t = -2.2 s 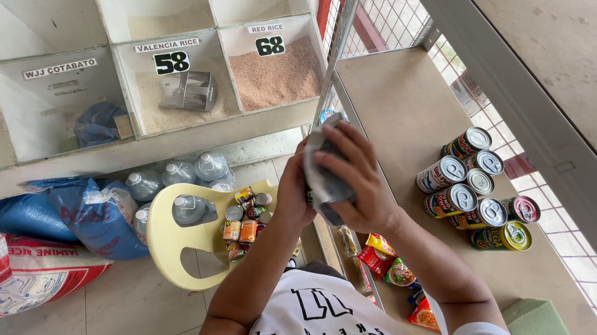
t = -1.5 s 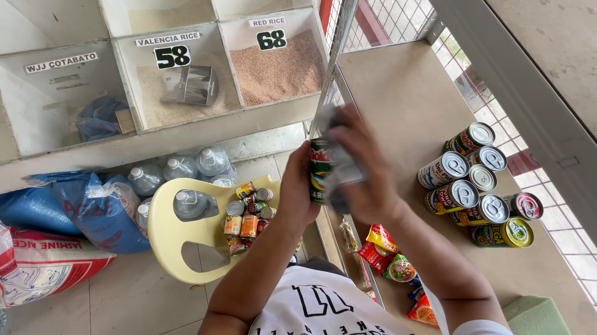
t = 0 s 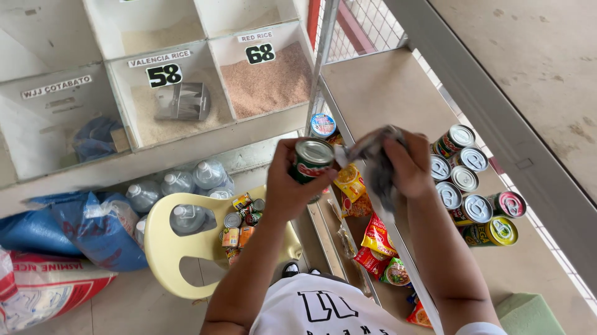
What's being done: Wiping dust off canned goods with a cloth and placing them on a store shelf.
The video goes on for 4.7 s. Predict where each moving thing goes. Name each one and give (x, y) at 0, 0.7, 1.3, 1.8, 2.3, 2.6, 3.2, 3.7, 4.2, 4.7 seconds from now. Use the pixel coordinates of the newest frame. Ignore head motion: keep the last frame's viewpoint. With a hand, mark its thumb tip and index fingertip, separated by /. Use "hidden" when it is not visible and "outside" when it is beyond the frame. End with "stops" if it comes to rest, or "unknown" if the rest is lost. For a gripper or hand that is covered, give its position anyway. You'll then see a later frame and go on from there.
gray cleaning cloth: (377, 166) (330, 185) (335, 188) (336, 184) (337, 178) (337, 180) (338, 184) (339, 188) (321, 131) (328, 135)
green sardine can: (311, 164) outside outside outside hidden hidden hidden hidden hidden hidden
green sardine can: (452, 142) hidden hidden hidden hidden hidden hidden (343, 122) (307, 170) (311, 176)
left hand: (333, 176)/(307, 142) outside outside outside unknown
right hand: (380, 140)/(363, 154) (310, 167)/(319, 172) (315, 169)/(327, 175) (315, 166)/(326, 173) (317, 168)/(325, 172) (321, 172)/(327, 177) (330, 172)/(330, 173) (322, 165)/(321, 164) (337, 128)/(322, 120) (312, 142)/(325, 112)

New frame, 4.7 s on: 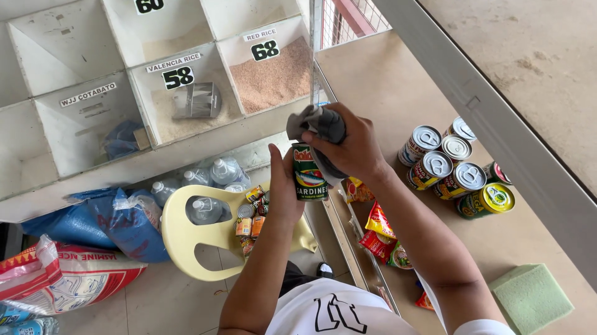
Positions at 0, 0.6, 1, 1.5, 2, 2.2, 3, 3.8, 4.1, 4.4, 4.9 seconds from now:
gray cleaning cloth: (318, 133) (317, 147) (317, 151) (303, 164) (309, 163) (315, 160) stops
green sardine can: (310, 172) (303, 172) (307, 175) (310, 181) (313, 186) (314, 188) (314, 191) (318, 193) (319, 193) (318, 197) (317, 191)
left hand: (270, 149)/(310, 142) (268, 147)/(301, 141) (276, 143)/(309, 137) (274, 143)/(308, 137) (281, 152)/(305, 145) (288, 149)/(309, 141) (286, 154)/(313, 155) (291, 152)/(319, 152) (293, 157)/(320, 154) (295, 157)/(319, 156) (289, 152)/(315, 153)
right hand: (304, 139)/(315, 113) (303, 167)/(308, 118) (303, 168)/(307, 121) (293, 194)/(292, 127) (298, 187)/(299, 130) (304, 170)/(305, 129) (306, 181)/(303, 137) (312, 180)/(309, 138) (314, 178)/(311, 138) (310, 188)/(308, 140) (309, 178)/(305, 136)

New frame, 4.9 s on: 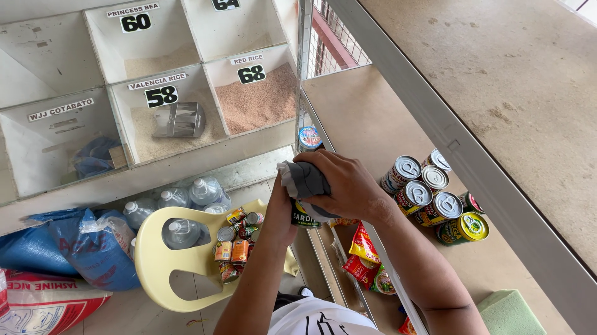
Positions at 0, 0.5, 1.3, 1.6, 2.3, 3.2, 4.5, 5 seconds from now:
green sardine can: (304, 209) (303, 211) (295, 215) (298, 217) (299, 213) (297, 217) (296, 219) (301, 214)
right hand: (298, 197)/(295, 156) (298, 204)/(292, 158) (296, 220)/(289, 160) (294, 213)/(292, 157) (293, 203)/(291, 155) (299, 226)/(288, 160) (295, 215)/(289, 161) (293, 216)/(286, 154)

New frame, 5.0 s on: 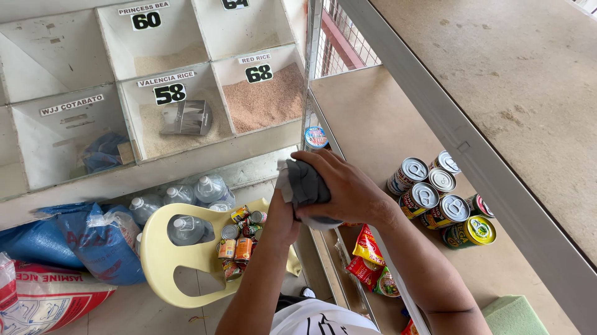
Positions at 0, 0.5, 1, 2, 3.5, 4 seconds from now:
gray cleaning cloth: (304, 187) (311, 176) (304, 191) (324, 168) (315, 178) (324, 166)
green sardine can: (306, 211) (312, 206) (308, 202) (301, 194) (307, 204) (311, 198)
left hand: (281, 171)/(307, 167) (286, 172)/(311, 170) (288, 176)/(308, 173) (285, 173)/(299, 169) (293, 175)/(311, 172) (296, 173)/(309, 165)
right hand: (300, 213)/(294, 151) (309, 192)/(301, 150) (303, 223)/(294, 156) (309, 195)/(313, 143) (308, 204)/(305, 149) (311, 187)/(317, 138)

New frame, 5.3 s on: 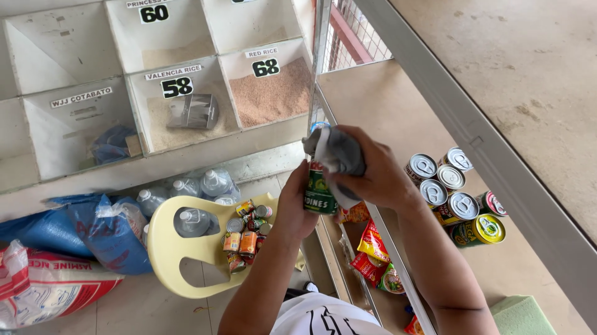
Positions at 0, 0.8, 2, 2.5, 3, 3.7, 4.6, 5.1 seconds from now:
gray cleaning cloth: (337, 158) (354, 127) (367, 138) (337, 175) (359, 152) (330, 179) (369, 136) (340, 166)
green sardine can: (320, 188) (325, 175) (320, 178) (315, 186) (322, 187) (299, 180) (316, 187) (312, 184)
left hand: (300, 161)/(324, 160) (306, 157)/(323, 151) (307, 167)/(324, 156) (299, 159)/(321, 156) (309, 165)/(324, 157) (288, 152)/(311, 154) (308, 164)/(328, 155) (299, 155)/(315, 156)
right hand: (329, 185)/(329, 128) (332, 164)/(365, 97) (343, 164)/(367, 107) (338, 205)/(336, 130) (336, 171)/(350, 135) (322, 203)/(325, 139) (349, 144)/(368, 108) (322, 191)/(325, 133)

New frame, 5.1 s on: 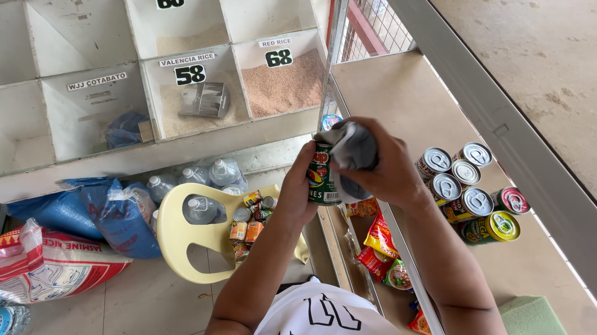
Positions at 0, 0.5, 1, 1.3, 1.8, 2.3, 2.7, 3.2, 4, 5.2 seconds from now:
gray cleaning cloth: (353, 155) (342, 169) (379, 128) (346, 165) (350, 159) (396, 113) (339, 161) (348, 159) (339, 164) (335, 164)
green sardine can: (323, 174) (319, 181) (330, 180) (319, 178) (322, 177) (303, 165) (320, 183) (328, 184) (316, 180) (318, 187)
left hand: (310, 144)/(326, 145) (313, 147)/(331, 149) (319, 151)/(339, 150) (310, 143)/(330, 145) (314, 145)/(324, 147) (288, 147)/(316, 129) (302, 143)/(331, 155) (312, 151)/(335, 157) (309, 148)/(327, 142) (308, 155)/(323, 151)
right hand: (333, 181)/(338, 122) (326, 203)/(331, 134) (380, 120)/(385, 96) (326, 190)/(334, 124) (327, 176)/(342, 123) (403, 114)/(411, 98) (327, 200)/(334, 120) (336, 183)/(338, 129) (333, 198)/(333, 120) (337, 193)/(329, 129)

